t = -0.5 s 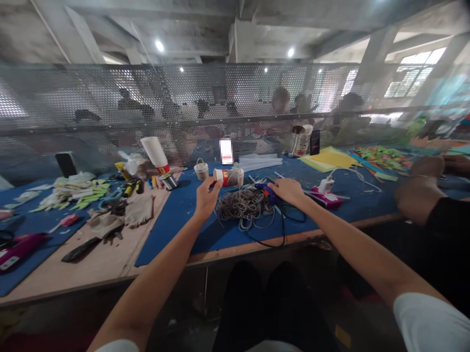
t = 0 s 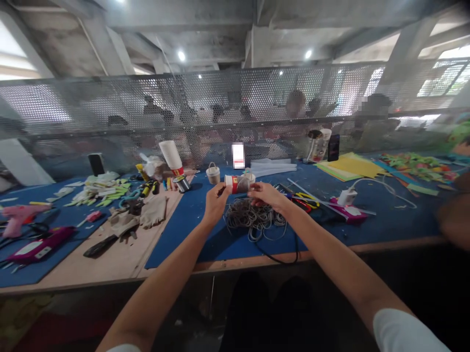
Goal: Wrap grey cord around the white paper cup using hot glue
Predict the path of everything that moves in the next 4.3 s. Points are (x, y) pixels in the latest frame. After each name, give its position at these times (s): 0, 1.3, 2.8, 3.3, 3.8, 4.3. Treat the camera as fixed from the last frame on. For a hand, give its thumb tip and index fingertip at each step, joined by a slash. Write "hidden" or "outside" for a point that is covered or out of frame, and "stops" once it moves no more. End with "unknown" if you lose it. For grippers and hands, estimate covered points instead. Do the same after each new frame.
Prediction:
white and red paper cup: (236, 184) (246, 193) (249, 194) stops
left hand: (231, 186)/(233, 190) (239, 191)/(240, 195) (241, 193)/(241, 199) stops
right hand: (247, 194)/(248, 187) (258, 165)/(258, 166) (260, 168)/(260, 170) (258, 171)/(258, 172) (258, 172)/(258, 173) (255, 177)/(255, 179)

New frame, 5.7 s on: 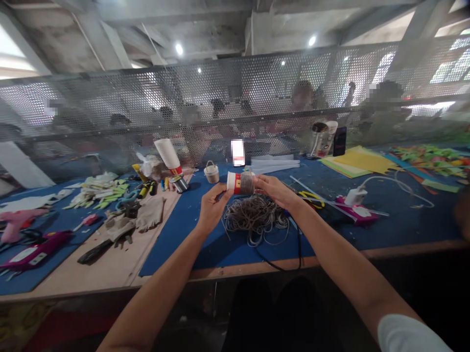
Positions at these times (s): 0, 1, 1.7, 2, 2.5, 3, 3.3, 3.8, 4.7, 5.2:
white and red paper cup: (240, 183) (239, 193) (242, 198) (242, 198) (243, 199) (241, 195) (238, 191) (233, 187) stops
blue hot glue gun: hidden hidden hidden hidden hidden hidden hidden (285, 202) (293, 185) (268, 176)
left hand: (233, 191)/(235, 191) (233, 193)/(234, 193) (238, 196)/(237, 200) (238, 198)/(237, 201) (238, 199)/(237, 201) (237, 196)/(236, 199) (233, 192)/(234, 196) (229, 191)/(231, 194) stops
right hand: (253, 178)/(247, 184) (251, 181)/(247, 180) (250, 183)/(251, 183) (249, 184)/(250, 185) (248, 187)/(249, 188) (250, 183)/(250, 184) (254, 177)/(252, 179) (300, 194)/(300, 198) (286, 191)/(291, 191) (263, 183)/(265, 191)

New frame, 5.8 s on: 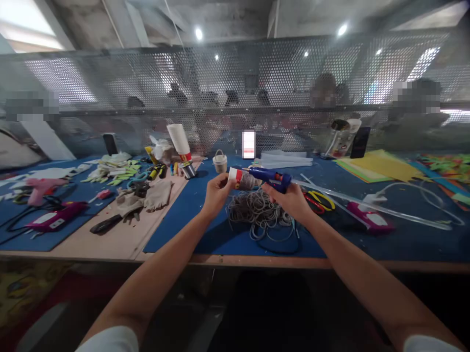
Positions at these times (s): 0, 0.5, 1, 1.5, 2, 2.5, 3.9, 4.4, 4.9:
blue hot glue gun: (274, 180) (265, 184) (265, 184) (265, 185) (265, 184) (266, 183) (268, 181) stops

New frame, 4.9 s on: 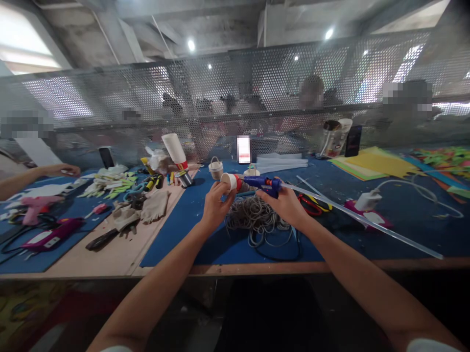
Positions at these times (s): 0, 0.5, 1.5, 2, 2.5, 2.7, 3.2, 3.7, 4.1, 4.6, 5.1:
white and red paper cup: (234, 183) (234, 181) (233, 180) (233, 181) (233, 184) (233, 183) (233, 183) (229, 184) (231, 185) (233, 186) (243, 188)
blue hot glue gun: (265, 185) (263, 186) (260, 191) (259, 193) (263, 187) (265, 184) (272, 183) (279, 177) (292, 200) (287, 201) (288, 203)
left hand: (235, 191)/(231, 197) (233, 188)/(233, 192) (231, 185)/(232, 189) (230, 185)/(232, 187) (229, 184)/(231, 187) (229, 184)/(231, 187) (227, 183)/(231, 183) (224, 182)/(226, 184) (227, 184)/(230, 185) (229, 185)/(232, 187) (237, 191)/(240, 191)
right hand: (259, 191)/(266, 190) (258, 193)/(264, 190) (256, 198)/(263, 196) (255, 200)/(262, 197) (256, 195)/(260, 198) (257, 192)/(262, 200) (265, 187)/(271, 197) (272, 182)/(279, 192) (285, 189)/(287, 196) (289, 190)/(290, 202) (259, 192)/(257, 179)

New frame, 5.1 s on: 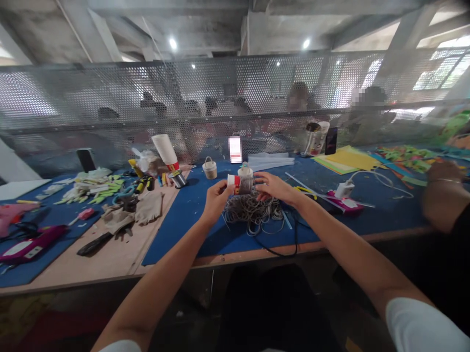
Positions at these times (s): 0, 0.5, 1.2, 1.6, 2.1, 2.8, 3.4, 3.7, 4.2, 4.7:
white and red paper cup: (240, 184) (242, 188) (249, 194) (248, 194) (247, 192) (248, 194) (249, 195) (249, 195) (248, 197) (243, 185)
left hand: (235, 186)/(237, 186) (239, 188)/(240, 190) (244, 194)/(243, 200) (243, 193)/(241, 198) (242, 192)/(241, 197) (243, 194)/(243, 198) (243, 195)/(244, 198) (244, 196)/(243, 198) (243, 194)/(243, 197) (239, 188)/(240, 190)
right hand: (255, 186)/(252, 176) (257, 173)/(257, 177) (262, 166)/(262, 170) (270, 163)/(270, 169) (256, 189)/(255, 187) (256, 181)/(256, 182) (255, 182)/(255, 184) (254, 184)/(254, 186) (254, 188)/(253, 190) (261, 173)/(258, 175)

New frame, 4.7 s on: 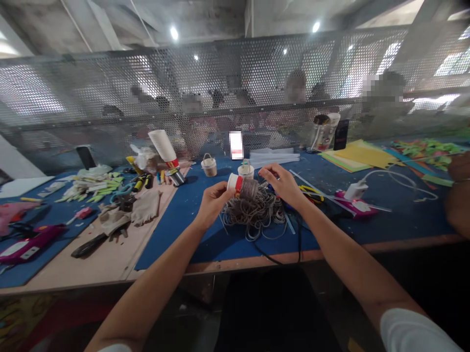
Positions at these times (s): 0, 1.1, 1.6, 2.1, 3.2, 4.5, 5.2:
white and red paper cup: (242, 187) (239, 186) (234, 184) (237, 187) (236, 186) (230, 181) (230, 181)
blue hot glue gun: (285, 196) (285, 196) (285, 196) (285, 196) (294, 173) (257, 188) (257, 188)
left hand: (237, 190)/(238, 192) (230, 185)/(231, 190) (228, 184)/(228, 188) (231, 185)/(230, 186) (229, 185)/(231, 189) (229, 183)/(230, 183) (229, 183)/(230, 184)
right hand: (261, 173)/(259, 175) (250, 195)/(252, 178) (289, 173)/(288, 174) (309, 190)/(309, 191) (296, 174)/(294, 179) (254, 195)/(258, 190) (253, 195)/(259, 190)

